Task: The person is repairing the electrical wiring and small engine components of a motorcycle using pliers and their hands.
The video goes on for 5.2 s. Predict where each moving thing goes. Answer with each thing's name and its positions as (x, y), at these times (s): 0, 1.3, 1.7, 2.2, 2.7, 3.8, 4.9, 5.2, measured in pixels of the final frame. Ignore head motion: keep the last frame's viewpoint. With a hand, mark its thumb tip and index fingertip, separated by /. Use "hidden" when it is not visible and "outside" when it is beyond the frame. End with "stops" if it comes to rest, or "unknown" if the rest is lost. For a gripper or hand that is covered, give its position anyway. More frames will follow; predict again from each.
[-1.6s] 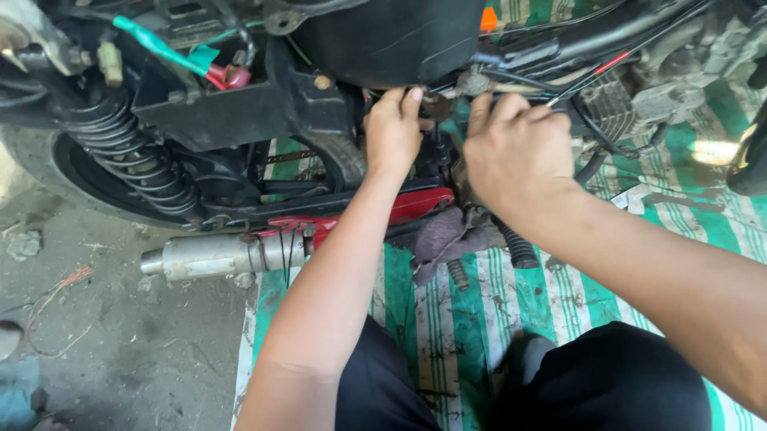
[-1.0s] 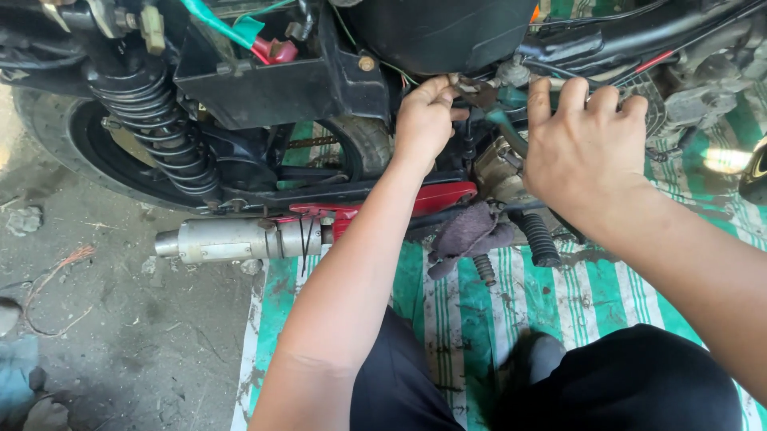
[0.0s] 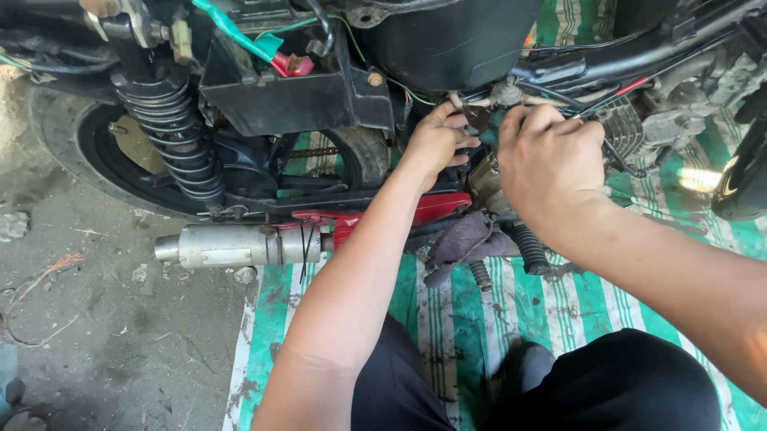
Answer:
green-handled pliers: (494, 128) (556, 185) (544, 182) (549, 179) (547, 174) (525, 193) (518, 193) (519, 195)
left hand: (463, 135)/(458, 103) (448, 126)/(455, 108) (451, 123)/(452, 114) (455, 136)/(461, 111) (450, 130)/(441, 109) (439, 98)/(433, 96) (438, 89)/(435, 89) (435, 90)/(437, 87)
right hand: (534, 127)/(539, 104) (573, 215)/(568, 196) (577, 207)/(563, 211) (589, 188)/(563, 196) (586, 196)/(554, 193) (542, 227)/(535, 205) (538, 227)/(529, 205) (537, 228)/(529, 208)

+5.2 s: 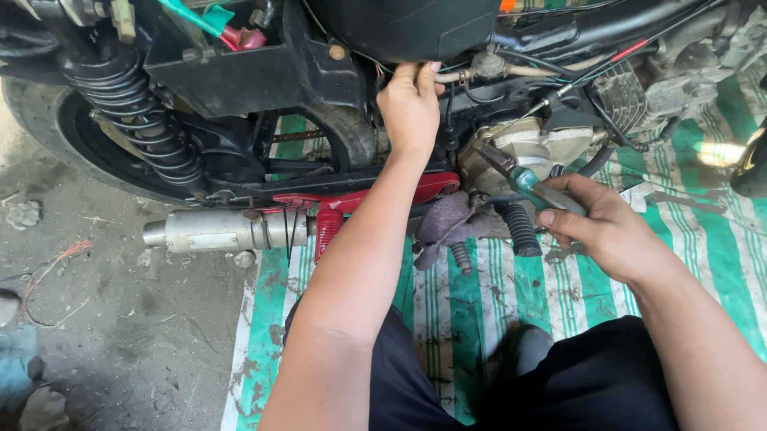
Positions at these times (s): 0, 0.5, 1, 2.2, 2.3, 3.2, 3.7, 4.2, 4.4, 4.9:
green-handled pliers: (527, 183) (526, 183) (526, 180) (536, 170) (530, 172) (519, 183) (519, 185) (520, 182) (516, 180) (502, 148)
left hand: (431, 66)/(434, 62) (434, 73)/(428, 69) (439, 73)/(443, 70) (454, 82)/(452, 88) (453, 78)/(455, 88) (442, 85)/(444, 81) (443, 97)/(444, 78) (439, 90)/(434, 78) (440, 94)/(429, 81) (441, 105)/(431, 76)
right hand: (548, 220)/(538, 197) (546, 216)/(535, 200) (546, 215)/(535, 200) (555, 187)/(549, 191) (547, 191)/(542, 197) (531, 204)/(526, 203) (528, 204)/(522, 209) (532, 205)/(525, 211) (526, 204)/(524, 212) (505, 173)/(511, 181)

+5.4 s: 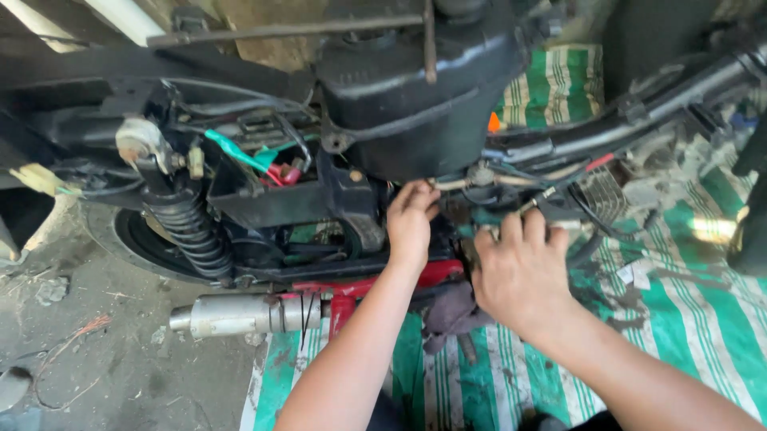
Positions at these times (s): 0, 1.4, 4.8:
green-handled pliers: (482, 221) (106, 241) outside
left hand: (425, 187)/(424, 178) (54, 302)/(81, 298) outside
right hand: (483, 270)/(490, 240) (104, 247)/(145, 269) outside

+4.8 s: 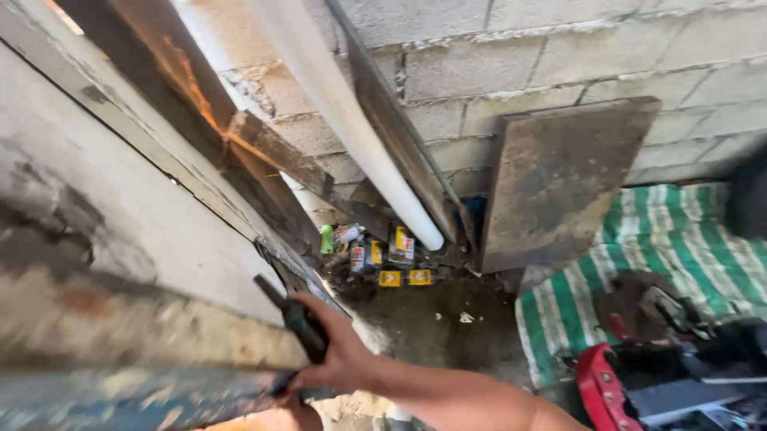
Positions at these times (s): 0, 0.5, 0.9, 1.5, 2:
green-handled pliers: (300, 320) (414, 214) (540, 362) (598, 423) outside
worn door with blue edge: (144, 365) (346, 227) (414, 242) (345, 204) (339, 208)
left hand: (295, 385)/(298, 377) (399, 262)/(368, 254) (424, 195)/(402, 191) (393, 197)/(338, 197) (383, 259)/(342, 253)
right hand: (290, 388)/(288, 297) (405, 240)/(409, 199) (543, 400)/(539, 362) outside/(589, 426) outside

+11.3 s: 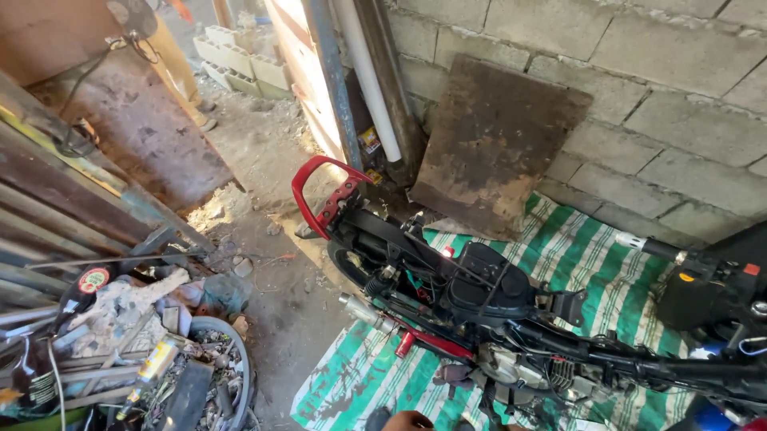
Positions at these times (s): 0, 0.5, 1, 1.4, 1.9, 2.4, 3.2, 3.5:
green-handled pliers: hidden hidden outside outside (521, 396) (526, 391) (520, 390) (518, 390)
left hand: (435, 426)/(432, 423) (423, 392)/(422, 397) outside outside (497, 348)/(499, 335) (514, 331)/(519, 327) (512, 324)/(517, 320) (508, 319)/(514, 315)

